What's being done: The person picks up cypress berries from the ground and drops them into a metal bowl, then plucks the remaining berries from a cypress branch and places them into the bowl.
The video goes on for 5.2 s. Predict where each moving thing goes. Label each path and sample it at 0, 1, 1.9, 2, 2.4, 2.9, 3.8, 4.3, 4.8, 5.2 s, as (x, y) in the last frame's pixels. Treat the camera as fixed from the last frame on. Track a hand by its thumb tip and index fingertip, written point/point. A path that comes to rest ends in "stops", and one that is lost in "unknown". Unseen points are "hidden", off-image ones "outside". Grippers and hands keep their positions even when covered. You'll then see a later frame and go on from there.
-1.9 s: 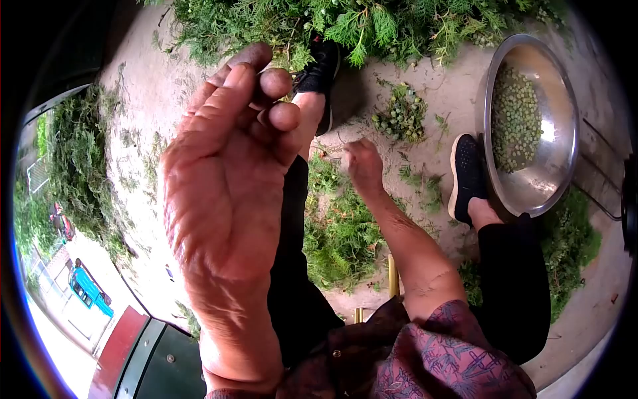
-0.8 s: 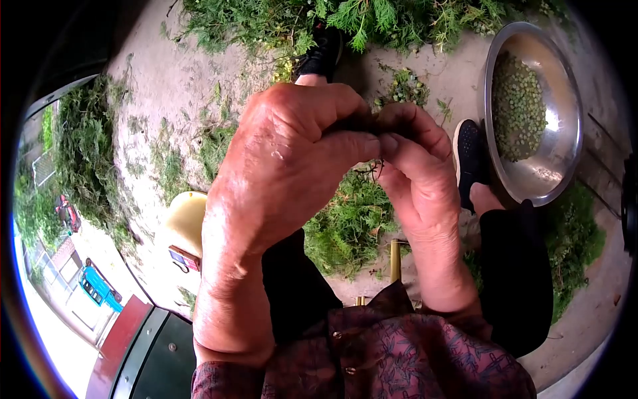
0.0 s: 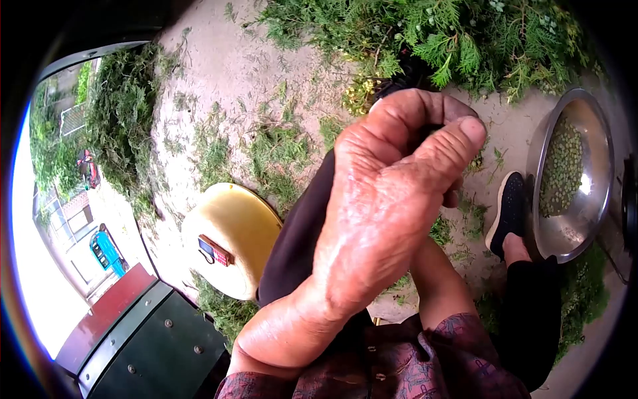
left hand: (476, 121)/(473, 130) (393, 99)/(433, 122) (440, 98)/(461, 115) (441, 102)/(456, 112) (446, 100)/(459, 113) (503, 147)/(500, 156) (509, 158)/(505, 158) (500, 143)/(494, 150) (502, 154)/(478, 116) (493, 130)/(489, 131)
right hand: (365, 178)/(361, 175) (489, 151)/(484, 144) (376, 262)/(381, 242) (380, 251)/(379, 240) (477, 174)/(494, 159) (500, 156)/(460, 145) (489, 118)/(491, 108) (478, 125)/(475, 118) (489, 139)/(488, 136) (490, 135)/(489, 134)

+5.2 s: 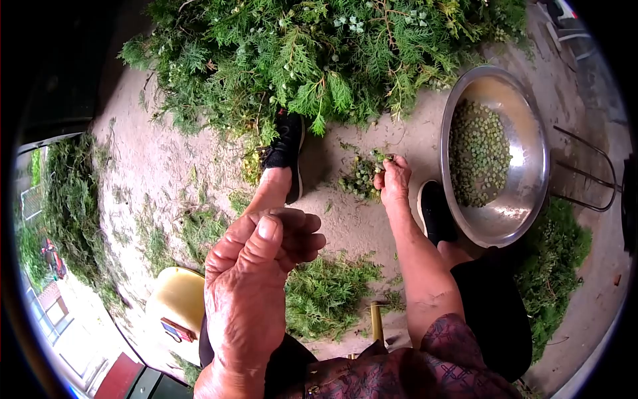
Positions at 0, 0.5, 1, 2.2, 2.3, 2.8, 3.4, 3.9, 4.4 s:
handful of cypress berries and sprigs: (361, 175) (361, 175) (358, 178) (366, 173) (364, 171) (348, 166) (333, 165) (344, 329) outside
left hand: (264, 214)/(286, 203) (261, 219)/(286, 218) (310, 220)/(320, 215) (363, 178)/(363, 155) (359, 176)/(361, 157) (327, 163)/(338, 164) (305, 160)/(323, 153) (316, 255)/(349, 257) outside
right hand: (385, 159)/(384, 158) (356, 192)/(353, 185) (375, 177)/(366, 161) (365, 182)/(365, 159) (359, 183)/(362, 160) (339, 197)/(336, 170) (318, 253)/(314, 241) (434, 273)/(394, 222) outside

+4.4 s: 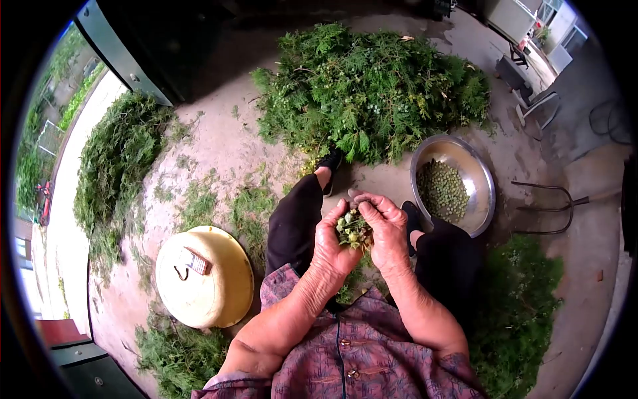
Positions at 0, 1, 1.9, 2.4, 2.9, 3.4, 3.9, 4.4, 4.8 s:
handful of cypress berries and sprigs: (353, 228) (340, 245) (346, 240) (354, 253) (358, 264) stops
left hand: (341, 200)/(353, 200) (322, 219)/(338, 223) (329, 219)/(346, 219) (350, 229)/(359, 234) (364, 242)/(366, 245) (351, 227)/(366, 238) (351, 228)/(367, 242) stops
right hand: (362, 204)/(358, 195) (378, 246)/(376, 238) (377, 251)/(375, 241) (385, 244)/(383, 236) (375, 244)/(372, 237) (393, 237)/(391, 233) (372, 244)/(372, 240) (382, 238)/(382, 234) (370, 250)/(365, 242)

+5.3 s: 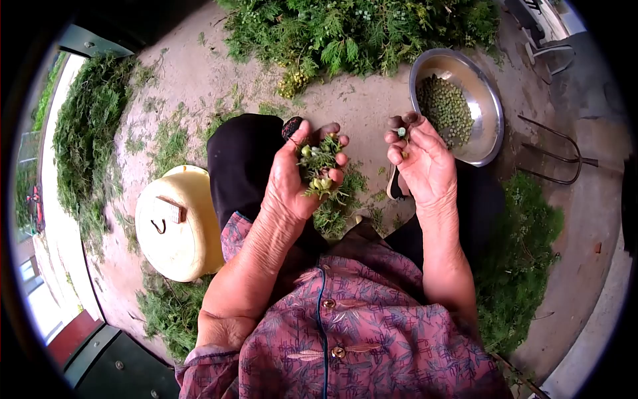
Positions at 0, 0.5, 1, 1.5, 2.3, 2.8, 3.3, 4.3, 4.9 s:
handful of cypress berries and sprigs: (320, 167) (287, 44) (256, 32) (246, 32) (232, 33) (235, 33) (229, 37) (207, 47) (232, 27)
left hand: (305, 122)/(334, 129) (288, 6)/(307, 10) (260, 4)/(282, 5) (252, 9)/(274, 9) (237, 11)/(259, 9) (237, 13)/(259, 11) (233, 14)/(254, 13) (204, 26)/(227, 17) (214, 8)/(240, 9)
right hand: (416, 121)/(407, 116) (348, 195)/(348, 195) (335, 194)/(333, 187) (348, 175)/(349, 163) (295, 232)/(292, 225) (339, 211)/(341, 216) (330, 211)/(334, 217) (319, 239)/(322, 241) (252, 197)/(253, 198)

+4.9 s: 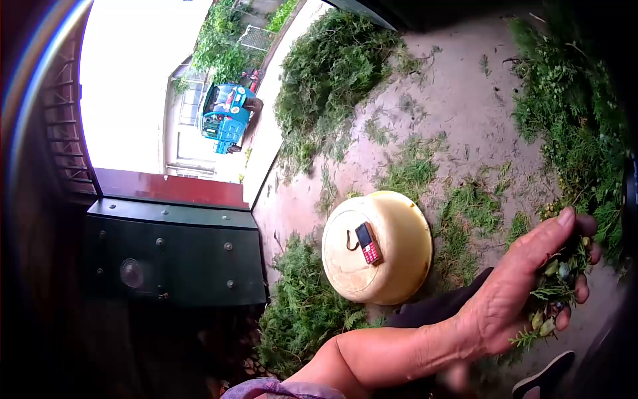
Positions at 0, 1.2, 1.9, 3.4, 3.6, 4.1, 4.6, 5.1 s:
handful of cypress berries and sprigs: (553, 284) (588, 318) hidden hidden hidden hidden hidden hidden
left hand: (564, 196)/(586, 225) (589, 259)/(610, 261) unknown

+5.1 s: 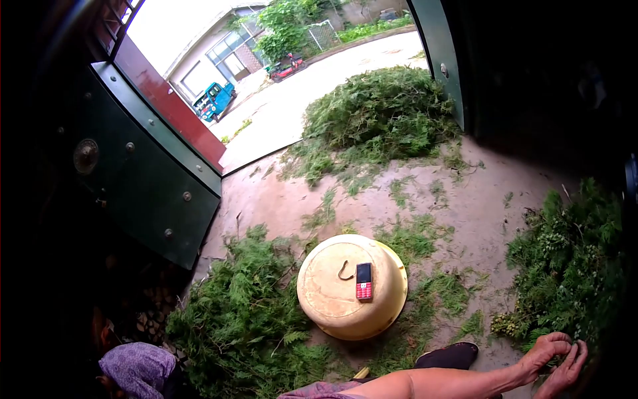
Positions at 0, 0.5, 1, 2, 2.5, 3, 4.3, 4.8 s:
handful of cypress berries and sprigs: (553, 362) (561, 360) (557, 370) (556, 387) (556, 391) outside stops
left hand: (565, 345)/(567, 342) (572, 344)/(577, 338) (574, 360)/(577, 352) (573, 373)/(572, 375) unknown

